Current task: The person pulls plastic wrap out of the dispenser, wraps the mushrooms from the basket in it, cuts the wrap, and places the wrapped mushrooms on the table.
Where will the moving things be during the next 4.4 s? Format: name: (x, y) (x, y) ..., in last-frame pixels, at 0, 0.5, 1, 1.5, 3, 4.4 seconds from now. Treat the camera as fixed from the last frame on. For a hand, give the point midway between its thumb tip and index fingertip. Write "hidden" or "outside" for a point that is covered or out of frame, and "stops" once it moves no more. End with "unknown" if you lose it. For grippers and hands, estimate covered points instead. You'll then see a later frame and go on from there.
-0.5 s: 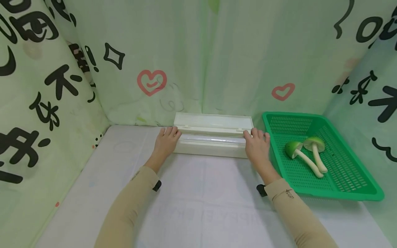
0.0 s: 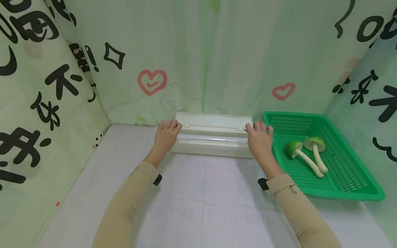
clear plastic wrap sheet: (213, 135) (214, 132) (215, 129) (215, 126) (217, 117) (215, 155)
left hand: (183, 125) (181, 120) (181, 114) (180, 109) (175, 95) (169, 157)
right hand: (251, 129) (254, 123) (257, 117) (259, 111) (270, 94) (272, 165)

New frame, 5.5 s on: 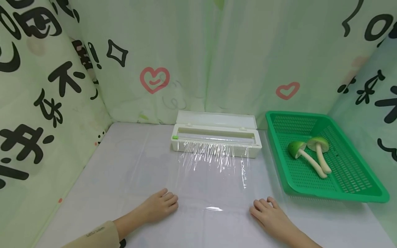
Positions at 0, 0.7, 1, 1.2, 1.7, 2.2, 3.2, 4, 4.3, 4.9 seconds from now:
green-capped mushroom with long white stem: (305, 155) (305, 155) (305, 155) (305, 155) (305, 155) (305, 155) (301, 150) (293, 118) (269, 122) (207, 181)
right hand: (257, 212) (254, 214) (255, 214) (254, 209) (297, 130) (297, 141) (296, 146) (288, 114) (266, 121) (205, 180)

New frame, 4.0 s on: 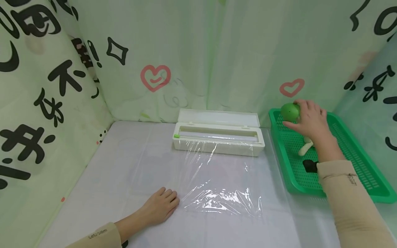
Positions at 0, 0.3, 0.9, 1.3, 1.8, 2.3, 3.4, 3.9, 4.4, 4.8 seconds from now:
green-capped mushroom with long white stem: (298, 117) (273, 121) (209, 182) (202, 194) (202, 195) (204, 197) (207, 196) stops
right hand: (292, 113) (269, 120) (207, 180) (199, 193) (199, 193) (204, 194) (247, 211) (248, 208) (248, 210) (250, 206)

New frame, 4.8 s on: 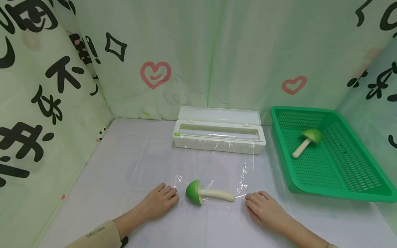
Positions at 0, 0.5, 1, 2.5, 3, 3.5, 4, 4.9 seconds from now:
clear plastic wrap sheet: (215, 172) (215, 169) (216, 164) (216, 163) (218, 161) (218, 158) (218, 158) (218, 154)
green-capped mushroom with long white stem: (208, 194) (207, 185) (209, 177) (210, 172) (210, 171) (211, 167) (212, 166) (214, 162)
left hand: (181, 196) (181, 186) (184, 170) (193, 161) (192, 161) (195, 161) (209, 166) (212, 159)
right hand: (251, 205) (251, 193) (252, 182) (238, 162) (222, 178) (223, 171) (224, 170) (229, 168)

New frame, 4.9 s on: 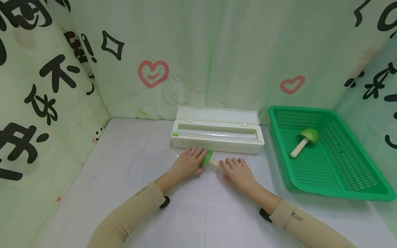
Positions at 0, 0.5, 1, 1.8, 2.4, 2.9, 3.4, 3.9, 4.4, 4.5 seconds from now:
clear plastic wrap sheet: (217, 154) (216, 151) (217, 148) (218, 137) (219, 130) (219, 125) (219, 122) (219, 120) stops
green-capped mushroom with long white stem: (213, 162) (212, 159) (211, 154) (213, 135) (215, 125) (215, 120) (216, 114) (216, 110) (217, 106) (217, 105)
left hand: (210, 159) (211, 156) (212, 155) (211, 136) (211, 127) (212, 121) (212, 116) (213, 112) (213, 108) (213, 107)
right hand: (228, 169) (228, 160) (229, 157) (235, 135) (236, 124) (237, 118) (238, 112) (240, 109) (241, 104) (241, 104)

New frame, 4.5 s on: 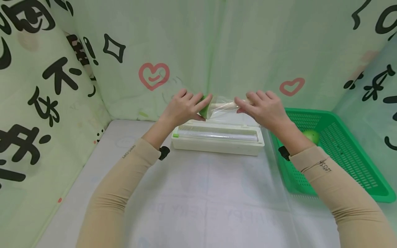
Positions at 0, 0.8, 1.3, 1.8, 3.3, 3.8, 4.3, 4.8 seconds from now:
clear plastic wrap sheet: (220, 118) (219, 115) (220, 113) (221, 114) (218, 168) stops
green-capped mushroom with long white stem: (217, 107) (218, 101) (219, 98) (221, 99) (212, 190) (213, 188) (213, 186) (213, 183)
left hand: (213, 109) (214, 103) (215, 100) (217, 102) (210, 188) (211, 186) (204, 180) (197, 183)
right hand: (241, 105) (243, 99) (246, 96) (250, 99) (232, 195) (233, 193) (234, 189) (235, 185)

